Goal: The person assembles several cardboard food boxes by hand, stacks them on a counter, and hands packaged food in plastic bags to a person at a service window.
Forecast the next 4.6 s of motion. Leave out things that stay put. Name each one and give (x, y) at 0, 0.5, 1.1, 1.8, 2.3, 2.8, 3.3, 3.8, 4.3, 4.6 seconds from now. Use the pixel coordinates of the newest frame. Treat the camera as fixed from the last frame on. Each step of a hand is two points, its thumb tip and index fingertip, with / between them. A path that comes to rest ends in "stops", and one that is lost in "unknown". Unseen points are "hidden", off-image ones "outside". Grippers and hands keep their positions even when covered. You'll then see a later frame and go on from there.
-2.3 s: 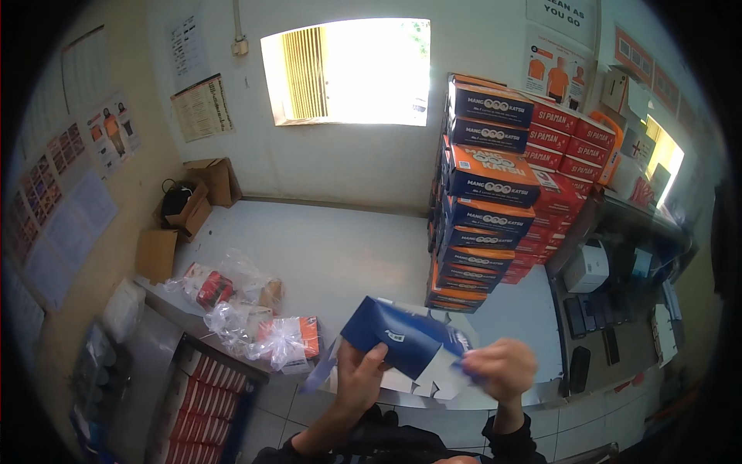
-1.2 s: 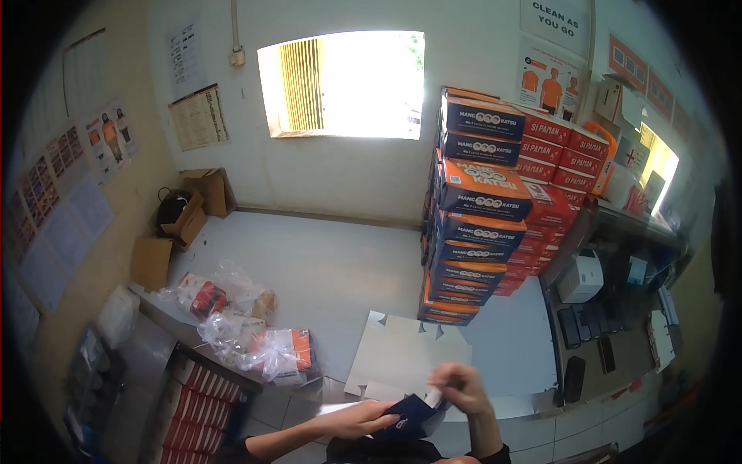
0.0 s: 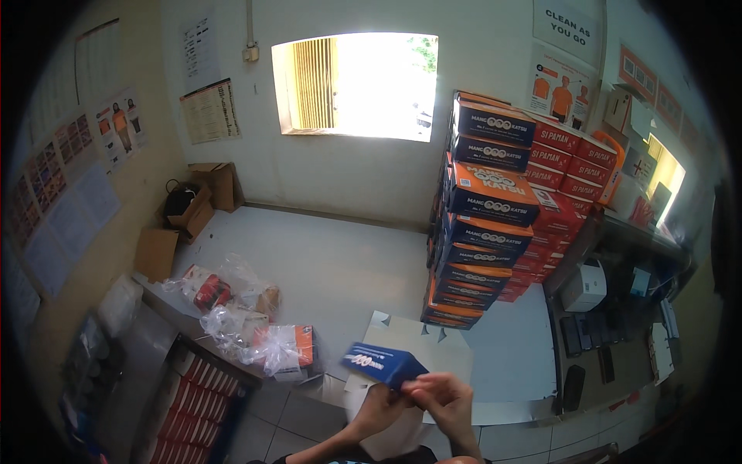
orange and blue Mang Katsu box: (385, 374) (408, 435) (415, 393) (395, 360) (392, 351) (406, 370) (402, 366) (407, 410) (407, 394) (391, 314)
left hand: (410, 392)/(412, 380) (390, 448)/(429, 377) (412, 438)/(407, 342) (370, 357)/(407, 357) (363, 349)/(404, 348) (389, 393)/(385, 372) (400, 403)/(369, 349) (399, 406)/(400, 369) (406, 428)/(390, 369) (384, 347)/(364, 321)
right hand: (413, 397)/(422, 385) (445, 433)/(442, 414) (464, 438)/(442, 422) (409, 392)/(419, 368) (406, 379)/(426, 349) (407, 377)/(426, 352) (398, 376)/(423, 346) (404, 398)/(408, 370) (399, 440)/(425, 382) (410, 378)/(464, 317)

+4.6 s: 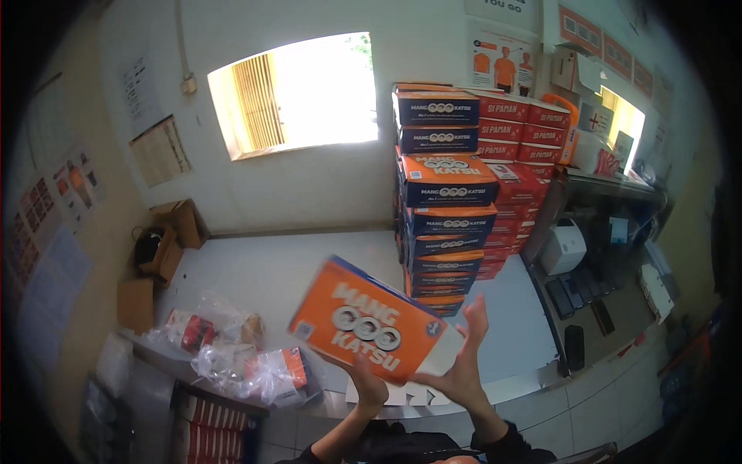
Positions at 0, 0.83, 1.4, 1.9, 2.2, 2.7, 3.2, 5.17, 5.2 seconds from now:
orange and blue Mang Katsu box: (369, 321) (452, 155) stops
orange and blue Mang Katsu box: hidden (410, 293) (394, 345) (405, 433) outside outside (293, 435) (394, 380) (387, 371)
left hand: (369, 355)/(344, 333) (367, 377)/(386, 310) (411, 369)/(404, 336) (398, 420)/(407, 412) (400, 437)/(414, 428) (399, 425)/(407, 404) (388, 390)/(380, 361) (374, 366)/(373, 362) (380, 366)/(377, 359)
right hand: (402, 381)/(441, 312) (379, 407)/(374, 394) (403, 359)/(401, 359) (448, 386)/(451, 370) (434, 418)/(419, 387) (417, 428)/(398, 426) (406, 381)/(404, 378) (434, 373)/(438, 358) (426, 377)/(428, 365)

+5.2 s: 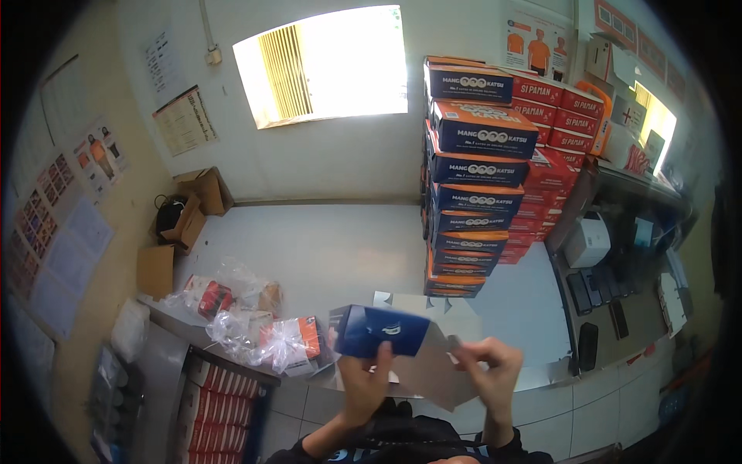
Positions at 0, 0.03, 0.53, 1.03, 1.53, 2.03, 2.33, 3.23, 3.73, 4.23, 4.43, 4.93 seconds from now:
orange and blue Mang Katsu box: (394, 342) (390, 341) (411, 342) (415, 393) (422, 377) (430, 366) (444, 373) (417, 355) (428, 388) (414, 338) (416, 300) (381, 193)
left hand: (388, 340)/(388, 336) (395, 341)/(392, 334) (423, 358)/(424, 340) (389, 421)/(428, 340) (420, 419)/(417, 335) (422, 413)/(427, 341) (432, 407)/(405, 308) (390, 360)/(408, 347) (430, 397)/(422, 350) (418, 381)/(388, 323) (418, 360)/(385, 298) (400, 249)/(352, 214)
right hand: (448, 353)/(453, 338) (439, 357)/(443, 345) (437, 376)/(444, 345) (495, 366)/(466, 356) (448, 416)/(437, 417) (478, 358)/(469, 358) (470, 389)/(456, 359) (431, 348)/(441, 317) (422, 392)/(439, 347) (416, 393)/(430, 324) (417, 368)/(430, 297) (405, 276)/(464, 176)

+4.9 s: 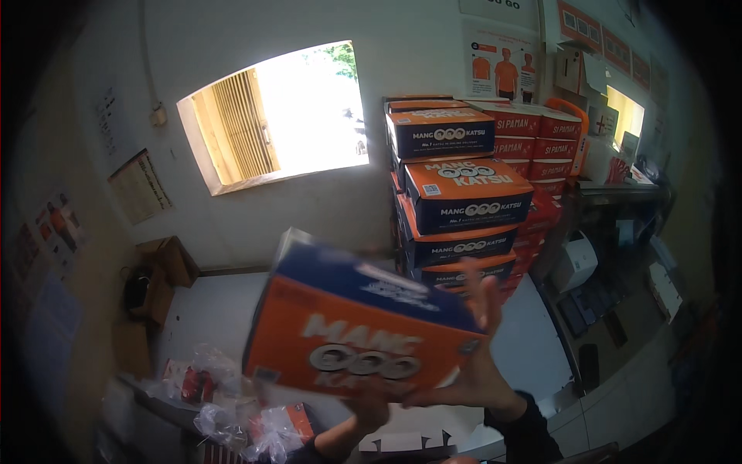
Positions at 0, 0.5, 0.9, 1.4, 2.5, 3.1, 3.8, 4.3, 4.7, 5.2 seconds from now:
orange and blue Mang Katsu box: (362, 331) (478, 155) (491, 156) stops
orange and blue Mang Katsu box: hidden (402, 410) (402, 410) (422, 418) outside outside outside outside outside outside
left hand: (393, 380)/(328, 329) (468, 229)/(467, 185) (482, 391)/(477, 369) (417, 439)/(420, 412) (390, 438)/(382, 412) outside outside/(422, 463) (418, 443)/(417, 427) (383, 432)/(376, 424) (418, 441)/(410, 423)
right hand: (403, 407)/(466, 288) (558, 252)/(561, 230) (404, 434)/(408, 418) (422, 426)/(421, 424) outside (431, 447)/(438, 423) (463, 455)/(452, 447) (442, 451)/(445, 435) (441, 423)/(441, 423) (440, 449)/(450, 436)

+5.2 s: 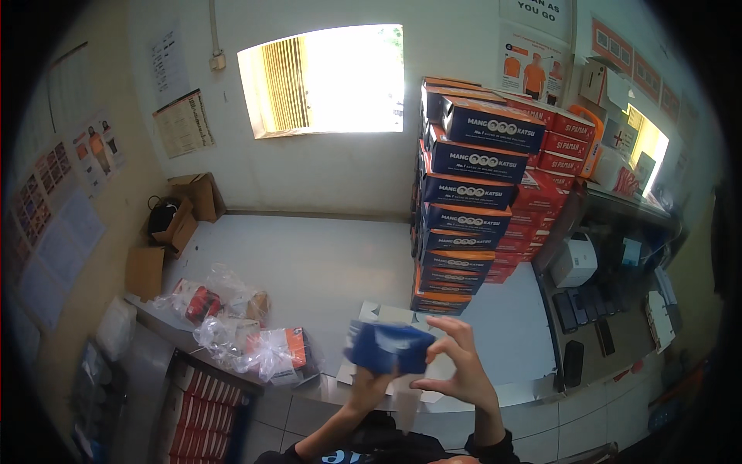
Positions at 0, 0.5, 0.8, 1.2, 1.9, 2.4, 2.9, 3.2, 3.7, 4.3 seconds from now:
orange and blue Mang Katsu box: (391, 350) (406, 403) (394, 372) (422, 398) (387, 356) (413, 406) (409, 401) (416, 370) (349, 353) (436, 333)
pile of flat white box blanks: (400, 325) (400, 325) (400, 325) (400, 325) (400, 325) (400, 325) (400, 325) (400, 325) (410, 343) (501, 357)
left hand: (400, 365)/(396, 346) (368, 435)/(397, 353) (391, 417)/(383, 346) (417, 433)/(410, 347) (360, 351)/(402, 348) (403, 392)/(391, 355) (408, 427)/(400, 373) (406, 404)/(378, 357) (326, 359)/(339, 349) (436, 343)/(432, 346)
right hand: (419, 369)/(431, 354) (466, 387)/(440, 370) (425, 385)/(407, 359) (471, 423)/(421, 393) (404, 385)/(412, 350) (397, 390)/(410, 360) (404, 438)/(430, 379) (405, 426)/(423, 370) (436, 373)/(460, 364) (485, 402)/(493, 380)

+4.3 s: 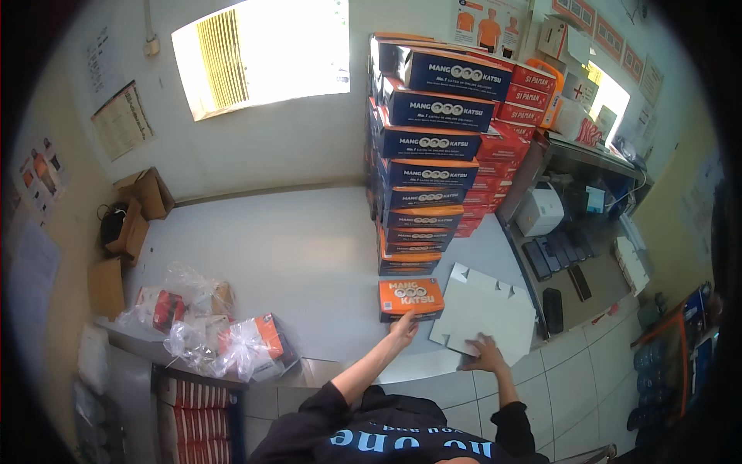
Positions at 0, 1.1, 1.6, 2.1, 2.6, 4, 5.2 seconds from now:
orange and blue Mang Katsu box: hidden (483, 298) (512, 286) (340, 422) (256, 356) (253, 369) (226, 385)
pile of flat white box blanks: (485, 316) (461, 315) stops
left hand: (411, 309)/(408, 312) (360, 362)/(361, 356) (361, 375)/(359, 362) (341, 417)/(347, 413) (269, 401)/(288, 385) (272, 394)/(288, 386) (255, 413)/(259, 384)
right hand: (471, 361)/(475, 337) (506, 314)/(506, 315) (520, 316)/(520, 314) (410, 404)/(415, 386) (299, 409)/(288, 404) (278, 388)/(265, 380) (242, 358)/(246, 352)

